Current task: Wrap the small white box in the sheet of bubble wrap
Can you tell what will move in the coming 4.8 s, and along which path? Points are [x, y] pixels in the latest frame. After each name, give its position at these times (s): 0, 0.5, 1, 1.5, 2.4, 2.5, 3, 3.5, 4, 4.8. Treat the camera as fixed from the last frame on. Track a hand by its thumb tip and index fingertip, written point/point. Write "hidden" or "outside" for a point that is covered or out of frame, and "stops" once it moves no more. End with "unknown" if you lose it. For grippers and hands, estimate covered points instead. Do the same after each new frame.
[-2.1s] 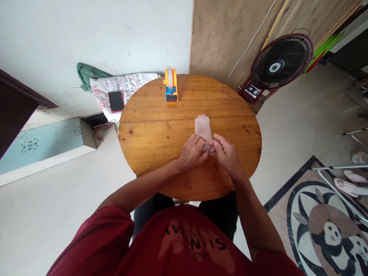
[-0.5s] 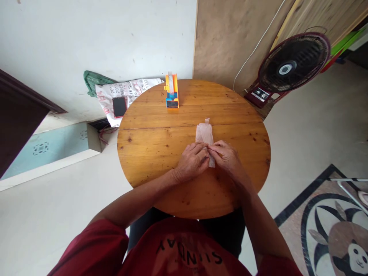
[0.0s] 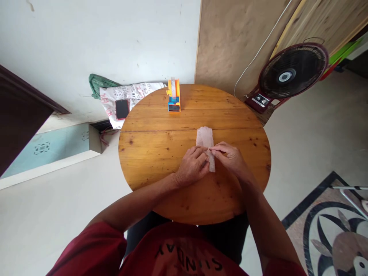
sheet of bubble wrap: [205, 143] [206, 144] [206, 144] [205, 144] [207, 146] [207, 147] [211, 153] [209, 163] [207, 166] [205, 168]
left hand: [208, 162]/[208, 162] [208, 162]/[208, 162] [208, 162]/[208, 163] [207, 162]/[208, 163] [206, 160]/[205, 159] [205, 160]/[205, 159] [205, 160]/[203, 158] [205, 161]/[203, 153] [200, 164]/[203, 161] [201, 167]/[207, 161]
right hand: [213, 150]/[207, 151] [215, 138]/[213, 136] [205, 134]/[208, 135] [206, 131]/[210, 133] [211, 140]/[214, 141] [212, 143]/[214, 144] [215, 157]/[215, 157] [213, 167]/[211, 167] [210, 171]/[206, 171] [210, 174]/[202, 172]

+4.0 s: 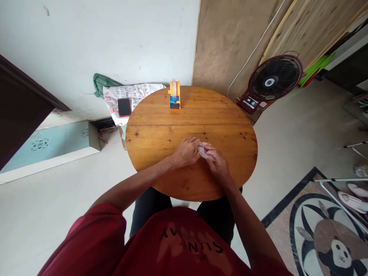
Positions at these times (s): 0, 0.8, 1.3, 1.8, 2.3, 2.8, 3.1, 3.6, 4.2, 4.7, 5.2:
sheet of bubble wrap: [204, 153] [202, 155] [201, 143] [196, 142] stops
left hand: [198, 152]/[201, 149] [199, 155]/[204, 149] [203, 143]/[200, 142] [198, 136]/[195, 140] [196, 137]/[193, 138] [197, 133]/[196, 138] stops
right hand: [206, 156]/[204, 156] [206, 160]/[200, 158] [204, 145]/[203, 137] [198, 145]/[197, 128] [195, 144]/[201, 135] [195, 145]/[197, 137] [195, 145]/[197, 138] [195, 146]/[194, 138] [195, 145]/[194, 139] [194, 145]/[197, 135] [196, 143]/[197, 139]

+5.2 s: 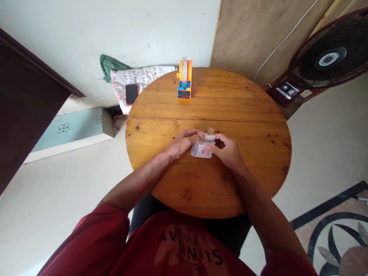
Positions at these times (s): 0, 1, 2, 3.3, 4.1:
sheet of bubble wrap: [203, 146] [208, 144] [212, 151] [206, 147] [205, 140]
small white box: [203, 150] [208, 150] [212, 154] [206, 148] [205, 141]
left hand: [207, 135]/[207, 138] [213, 153]/[217, 140] [217, 159]/[219, 148] [213, 143]/[212, 137] [207, 132]/[208, 129]
right hand: [205, 146]/[208, 141] [217, 144]/[217, 132] [227, 139]/[224, 142] [214, 146]/[211, 147] [210, 150]/[206, 138]

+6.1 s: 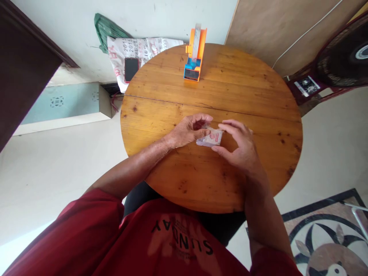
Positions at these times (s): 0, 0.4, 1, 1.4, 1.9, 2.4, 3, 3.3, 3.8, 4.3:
left hand: [214, 133]/[212, 122] [211, 131]/[208, 122] [210, 134]/[210, 120] [209, 132]/[208, 121] [209, 134]/[209, 122] [207, 129]/[206, 123] [209, 132]/[209, 123] stops
right hand: [213, 145]/[217, 128] [212, 146]/[218, 121] [211, 145]/[215, 123] [213, 144]/[215, 129] [206, 149]/[207, 132] [210, 148]/[215, 123] [215, 145]/[217, 127] [218, 138]/[217, 137] [215, 137]/[213, 137] [216, 136]/[213, 137]

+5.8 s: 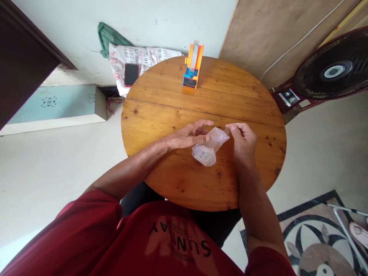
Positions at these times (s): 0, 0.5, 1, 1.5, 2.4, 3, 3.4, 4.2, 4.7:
sheet of bubble wrap: [209, 147] [210, 146] [212, 139] [212, 136] [215, 133] [205, 129] [209, 127] [209, 126] [206, 126]
small white box: [204, 155] [204, 155] [208, 152] [209, 143] stops
left hand: [214, 141]/[214, 128] [213, 136]/[207, 138] [210, 131]/[209, 120] [211, 131]/[210, 125] [204, 118]/[199, 123] [198, 113]/[192, 113] [205, 130]/[198, 114] [199, 125]/[196, 121] [181, 115]/[182, 115]
right hand: [232, 126]/[228, 127] [233, 124]/[229, 127] [232, 104]/[229, 109] [253, 91]/[249, 94] [233, 124]/[231, 132] [216, 130]/[219, 122] [222, 125]/[219, 128] [225, 124]/[223, 125] [229, 129]/[228, 132]

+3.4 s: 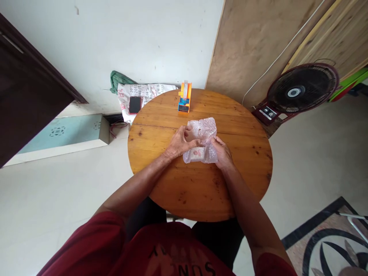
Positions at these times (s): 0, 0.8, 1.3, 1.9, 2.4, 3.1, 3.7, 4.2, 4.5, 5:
sheet of bubble wrap: [202, 141] [202, 141] [200, 141] [203, 141] [197, 147] [197, 148] [196, 150] [197, 150] [196, 149] [191, 146]
left hand: [199, 144]/[192, 132] [194, 140]/[191, 137] [178, 134]/[179, 134] [197, 142]/[194, 144] unknown
right hand: [211, 138]/[210, 142] [215, 138]/[214, 139] [220, 142]/[219, 145] [220, 142]/[220, 141] [221, 142]/[219, 142] [222, 141]/[219, 142] [222, 140]/[219, 141] [221, 141]/[218, 142] [222, 140]/[220, 141] [198, 160]/[194, 146]

